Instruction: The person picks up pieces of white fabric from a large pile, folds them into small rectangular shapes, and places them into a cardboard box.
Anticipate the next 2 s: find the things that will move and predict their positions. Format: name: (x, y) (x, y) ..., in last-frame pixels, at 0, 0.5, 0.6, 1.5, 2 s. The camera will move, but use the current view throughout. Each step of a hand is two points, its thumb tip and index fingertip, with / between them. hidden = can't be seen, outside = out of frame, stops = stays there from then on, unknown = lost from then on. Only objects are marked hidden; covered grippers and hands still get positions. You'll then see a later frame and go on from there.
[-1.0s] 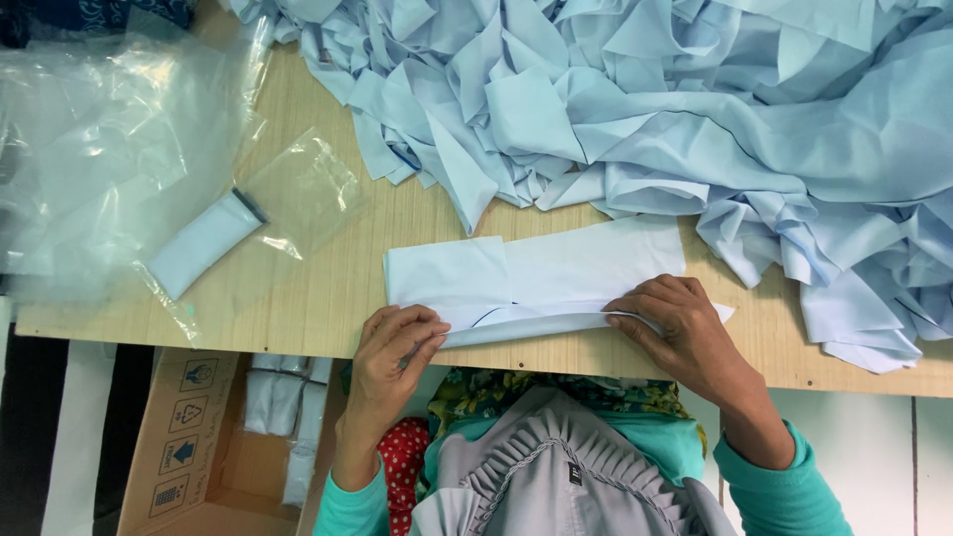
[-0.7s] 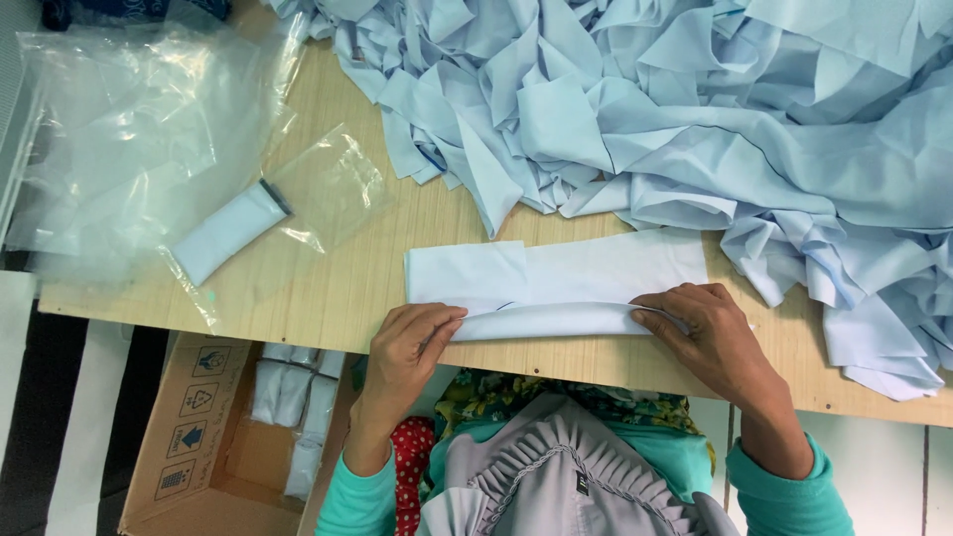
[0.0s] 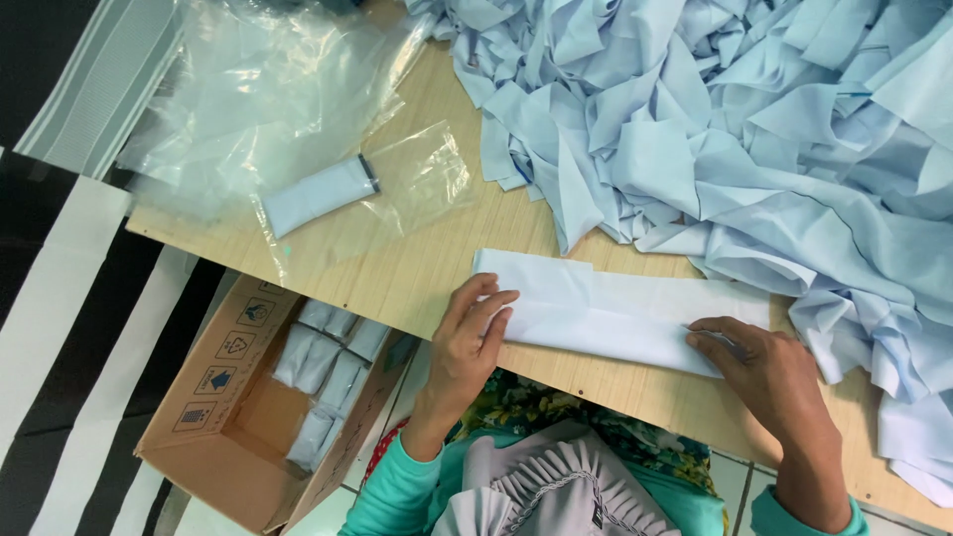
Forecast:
left hand: (504, 313)/(514, 296) (576, 378)/(586, 353) (609, 388)/(619, 352) (633, 416)/(628, 348) (632, 417)/(635, 349)
right hand: (698, 341)/(698, 333) (693, 336)/(695, 330) (695, 335)/(697, 331) (712, 342)/(701, 332) (750, 345)/(754, 324)

